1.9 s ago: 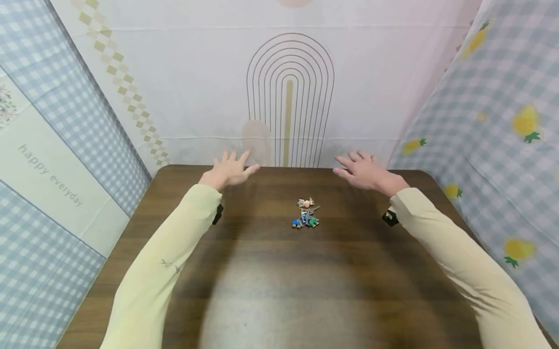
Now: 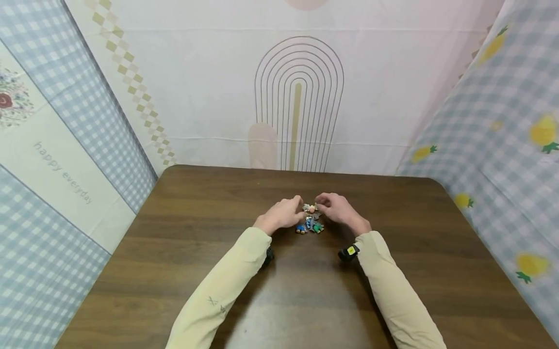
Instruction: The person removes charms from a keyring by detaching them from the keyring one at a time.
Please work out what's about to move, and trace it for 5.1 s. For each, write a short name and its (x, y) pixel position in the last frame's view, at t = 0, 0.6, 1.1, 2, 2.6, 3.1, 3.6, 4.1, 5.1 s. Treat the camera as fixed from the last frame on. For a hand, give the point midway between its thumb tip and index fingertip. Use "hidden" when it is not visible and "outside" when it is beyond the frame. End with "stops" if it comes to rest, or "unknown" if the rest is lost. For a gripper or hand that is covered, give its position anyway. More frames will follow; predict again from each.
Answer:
keyring with keys and blue and green charms: (310, 224) (311, 224) (311, 224) (305, 220) (308, 213) (311, 204) (317, 200) (322, 206) (319, 208)
cream and pink figurine charm: (310, 207) (309, 209) (311, 209) (316, 207) (319, 204) (326, 195) (335, 188) (341, 193) (338, 194)
left hand: (305, 210) (307, 216) (306, 216) (303, 209) (306, 204) (311, 196) (318, 195) (323, 201) (318, 201)
right hand: (317, 204) (312, 207) (316, 209) (321, 206) (319, 206) (314, 194) (322, 188) (327, 191) (324, 193)

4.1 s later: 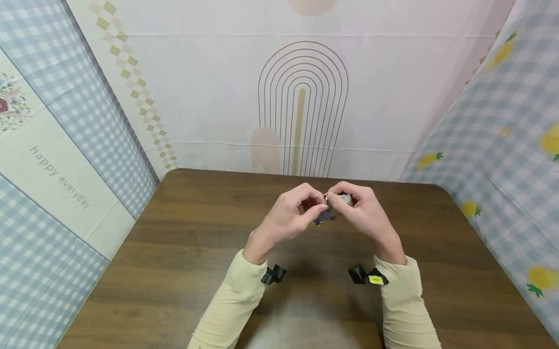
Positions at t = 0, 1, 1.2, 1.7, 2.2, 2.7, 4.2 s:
keyring with keys and blue and green charms: (325, 213) (322, 215) (317, 221) (321, 221) (320, 221) (323, 215) (322, 215)
left hand: (326, 208) (320, 208) (315, 213) (321, 215) (320, 215) (319, 207) (318, 208)

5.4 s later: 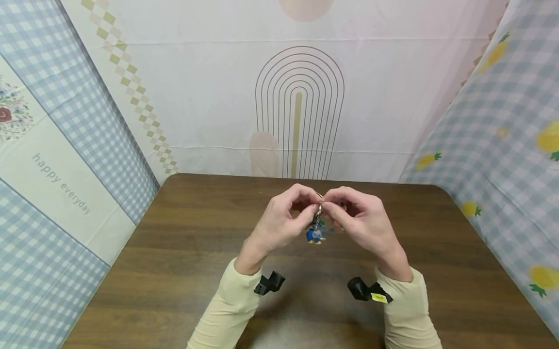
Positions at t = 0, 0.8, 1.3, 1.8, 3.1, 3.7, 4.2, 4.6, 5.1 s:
keyring with keys and blue and green charms: (317, 228) (323, 233) (318, 229) (317, 231) (317, 235) (319, 231) (319, 232) (315, 239) (315, 241)
cream and pink figurine charm: (342, 207) (342, 210) (344, 212) (344, 216) (345, 218) (342, 217) (342, 219) (342, 223) (340, 224)
left hand: (320, 205) (320, 213) (319, 208) (317, 209) (314, 214) (313, 213) (318, 211) (313, 220) (312, 220)
right hand: (326, 207) (326, 212) (327, 214) (326, 219) (327, 220) (324, 221) (325, 222) (323, 227) (323, 228)

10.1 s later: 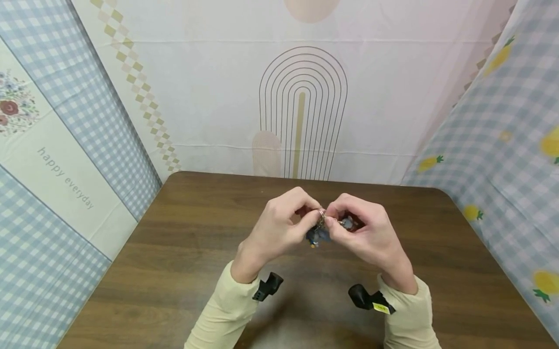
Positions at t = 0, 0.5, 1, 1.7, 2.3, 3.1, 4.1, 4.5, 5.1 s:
cream and pink figurine charm: (346, 222) (343, 222) (342, 222) (347, 226) (355, 234) (368, 239) (377, 239) (378, 242) (367, 238)
right hand: (329, 223) (327, 222) (327, 222) (329, 227) (341, 217) (357, 221) (369, 223) (371, 226) (374, 217)

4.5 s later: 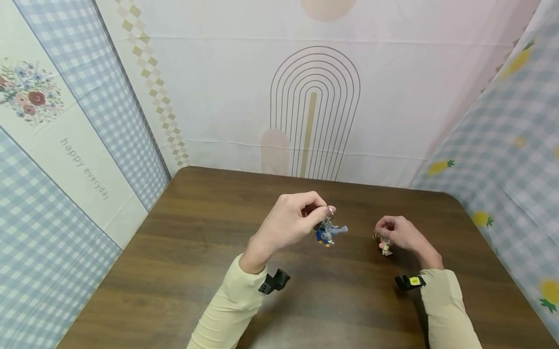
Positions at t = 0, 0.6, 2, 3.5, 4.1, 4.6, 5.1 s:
keyring with keys and blue and green charms: (328, 230) (330, 227) (330, 229) (323, 230) (329, 226) (336, 219) (336, 224)
cream and pink figurine charm: (385, 246) (374, 242) (374, 242) hidden hidden hidden hidden
right hand: (378, 230) (382, 221) (363, 218) (332, 225) (339, 223) (346, 213) (347, 223)

